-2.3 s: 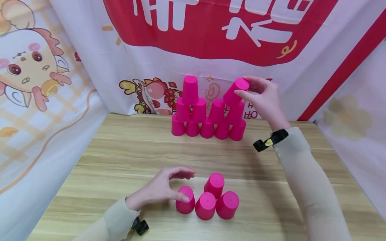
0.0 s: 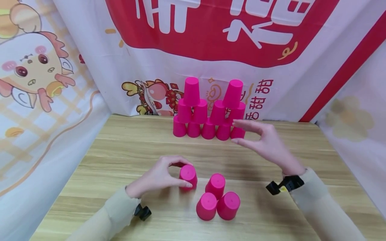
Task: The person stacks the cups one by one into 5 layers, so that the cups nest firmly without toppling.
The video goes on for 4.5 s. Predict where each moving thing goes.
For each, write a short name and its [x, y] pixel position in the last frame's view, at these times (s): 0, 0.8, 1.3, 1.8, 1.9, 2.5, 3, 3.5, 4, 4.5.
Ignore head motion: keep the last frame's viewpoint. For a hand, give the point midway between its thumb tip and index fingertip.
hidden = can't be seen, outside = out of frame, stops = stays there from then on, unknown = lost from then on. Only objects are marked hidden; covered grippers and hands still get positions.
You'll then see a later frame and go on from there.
pink plastic cup: [188, 178] [198, 146] [208, 109] [212, 65] [212, 65] [210, 86] [211, 90] stops
left hand: [189, 173] [195, 141] [202, 104] [206, 59] [207, 57] [211, 78] [211, 82] [211, 84] [209, 77] [202, 78]
right hand: [231, 131] [216, 172] [214, 180] stops

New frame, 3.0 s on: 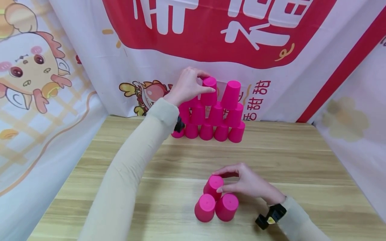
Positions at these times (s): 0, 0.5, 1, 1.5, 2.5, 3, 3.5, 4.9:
pink plastic cup: [213, 186] [213, 186] [213, 186] [213, 186] [216, 178] [238, 125] [241, 80] [223, 69]
left hand: [209, 83] [209, 85] [207, 78] [200, 79] [196, 134] [196, 168] [202, 197] [206, 206]
right hand: [212, 181] [212, 181] [212, 181] [212, 181] [215, 171] [241, 119] [244, 70] [222, 58]

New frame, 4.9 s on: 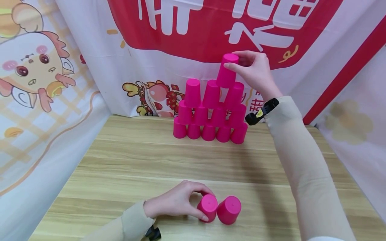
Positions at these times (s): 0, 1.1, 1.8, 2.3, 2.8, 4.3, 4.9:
pink plastic cup: [207, 208] [185, 125] [179, 97] [180, 82] [187, 69] [203, 69] [204, 69]
pink plastic cup: [229, 210] [229, 210] [229, 210] [229, 210] [227, 206] [260, 100] [251, 41]
left hand: [209, 207] [186, 120] [177, 91] [178, 75] [186, 62] [200, 61] [200, 67]
right hand: [226, 59] [231, 131] [226, 200] [223, 209] [222, 203] [257, 94] [244, 38]

